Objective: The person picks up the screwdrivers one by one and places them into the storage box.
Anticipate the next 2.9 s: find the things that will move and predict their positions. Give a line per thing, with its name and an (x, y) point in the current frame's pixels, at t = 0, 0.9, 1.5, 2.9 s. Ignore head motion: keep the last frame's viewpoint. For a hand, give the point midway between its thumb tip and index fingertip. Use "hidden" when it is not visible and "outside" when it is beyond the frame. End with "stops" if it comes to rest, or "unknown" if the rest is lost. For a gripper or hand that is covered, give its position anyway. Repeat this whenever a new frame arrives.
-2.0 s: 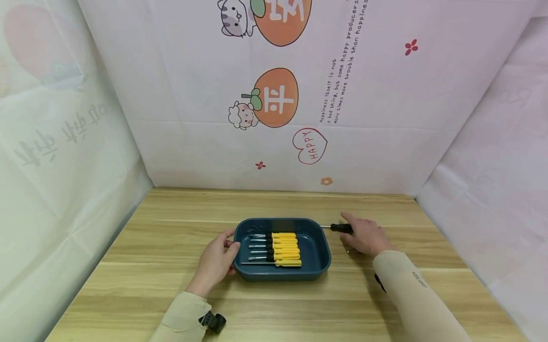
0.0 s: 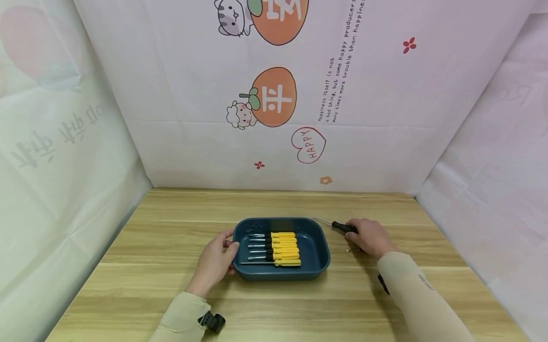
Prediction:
large black-handled screwdriver: (337, 225) (335, 217) (325, 217) (286, 247)
right hand: (351, 232) (350, 224) (339, 226) (303, 250)

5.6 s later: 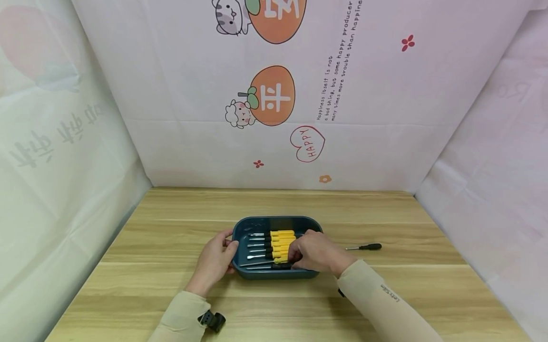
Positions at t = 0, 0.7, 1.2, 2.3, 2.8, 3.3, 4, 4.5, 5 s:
right hand: (296, 266) (294, 261) (294, 249) (315, 227) (329, 227) (341, 227) (355, 231) (361, 235) (364, 238)

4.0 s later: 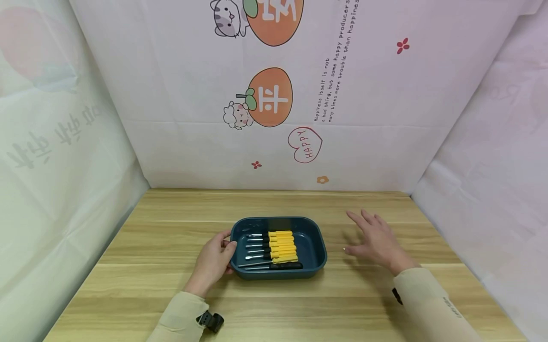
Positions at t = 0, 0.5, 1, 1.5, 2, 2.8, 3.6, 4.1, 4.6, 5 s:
small black-handled screwdriver: (360, 247) (360, 247) (360, 247) (360, 247) (362, 247) (363, 250) (362, 250) (358, 244) (353, 237) (348, 234)
right hand: (352, 230) (358, 235) (361, 238) (362, 243) (364, 247) (371, 253) (373, 255) (367, 250) (361, 243) (355, 238)

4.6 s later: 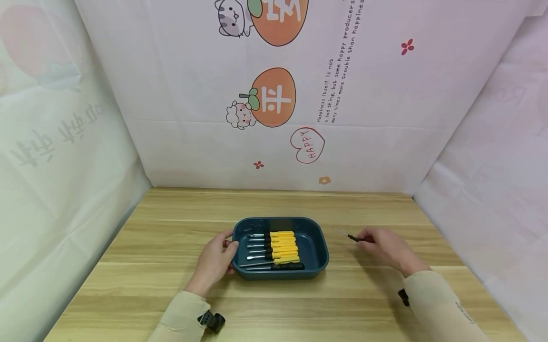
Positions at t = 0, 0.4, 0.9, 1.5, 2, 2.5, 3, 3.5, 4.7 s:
small black-handled screwdriver: (355, 238) (351, 235) (343, 230) (324, 230) (313, 233) (301, 239) (290, 252) (286, 263) (284, 266)
right hand: (363, 245) (357, 240) (349, 235) (333, 235) (321, 238) (308, 243) (300, 255) (296, 262) (295, 269)

